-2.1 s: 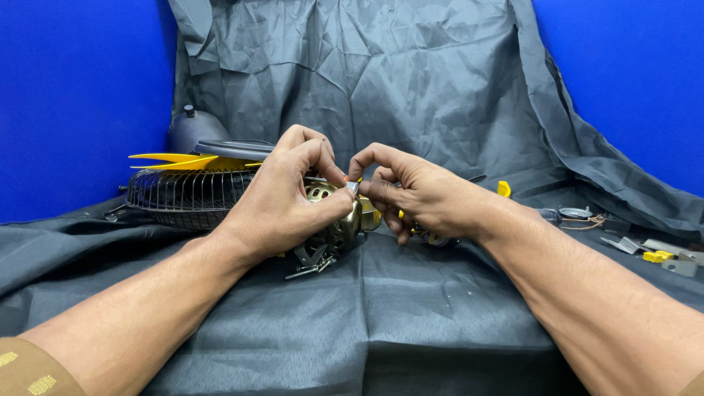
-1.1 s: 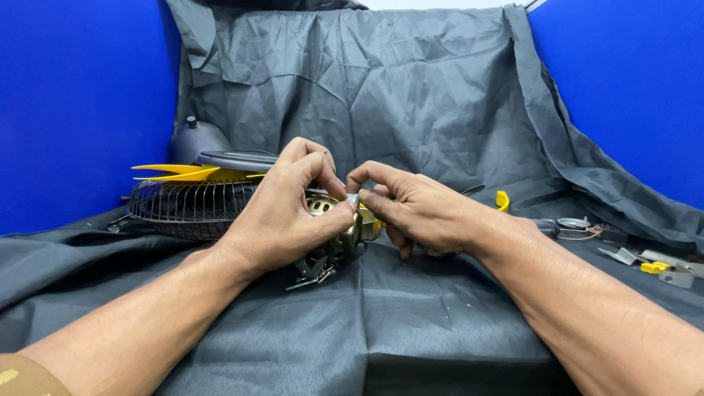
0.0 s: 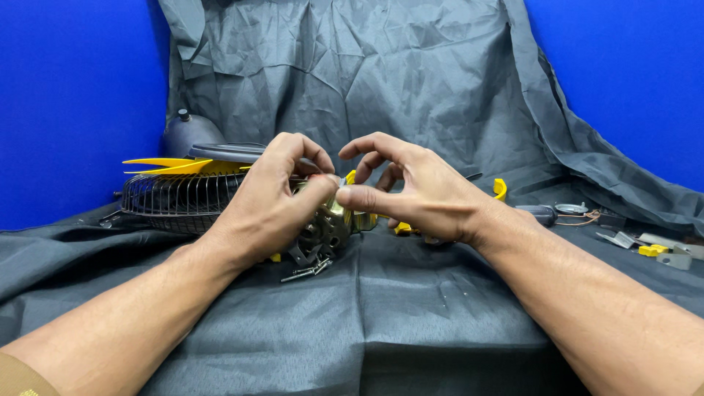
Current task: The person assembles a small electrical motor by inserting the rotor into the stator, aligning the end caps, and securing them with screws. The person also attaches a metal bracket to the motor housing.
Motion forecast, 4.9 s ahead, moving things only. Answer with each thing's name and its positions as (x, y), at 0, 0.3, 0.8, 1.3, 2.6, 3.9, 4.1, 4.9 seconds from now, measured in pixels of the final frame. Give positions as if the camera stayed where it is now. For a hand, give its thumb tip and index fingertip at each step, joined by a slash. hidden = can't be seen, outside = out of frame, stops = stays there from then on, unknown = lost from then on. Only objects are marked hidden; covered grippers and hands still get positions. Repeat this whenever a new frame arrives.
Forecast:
brass-colored electric fan motor: (326, 218) (318, 214) (318, 215) (340, 189) (349, 194) (342, 192) stops
left hand: (329, 182)/(323, 171) (298, 152)/(313, 139) (278, 141)/(303, 132) (295, 158)/(317, 156) (325, 225)/(321, 156) (335, 223)/(315, 165) (335, 226)/(318, 166) (328, 185)/(322, 155)
right hand: (343, 200)/(345, 160) (332, 238)/(337, 182) (342, 242)/(339, 190) (359, 216)/(357, 166) (362, 225)/(368, 174) (354, 226)/(358, 170) (356, 227)/(360, 171) (357, 203)/(359, 164)

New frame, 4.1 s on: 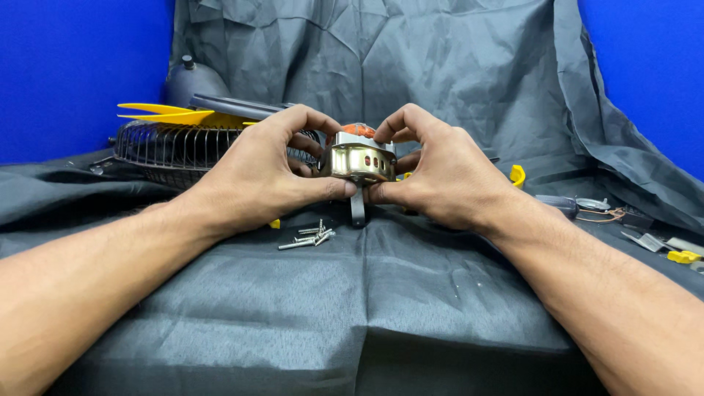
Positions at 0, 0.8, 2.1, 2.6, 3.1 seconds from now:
left hand: (347, 195)/(335, 132) (344, 152)/(339, 121) (366, 143)/(371, 130) (370, 145)/(359, 127) (368, 150)/(354, 131)
right hand: (368, 198)/(377, 141) (371, 174)/(377, 135) (386, 158)/(376, 116) (389, 154)/(379, 117) (389, 158)/(389, 120)

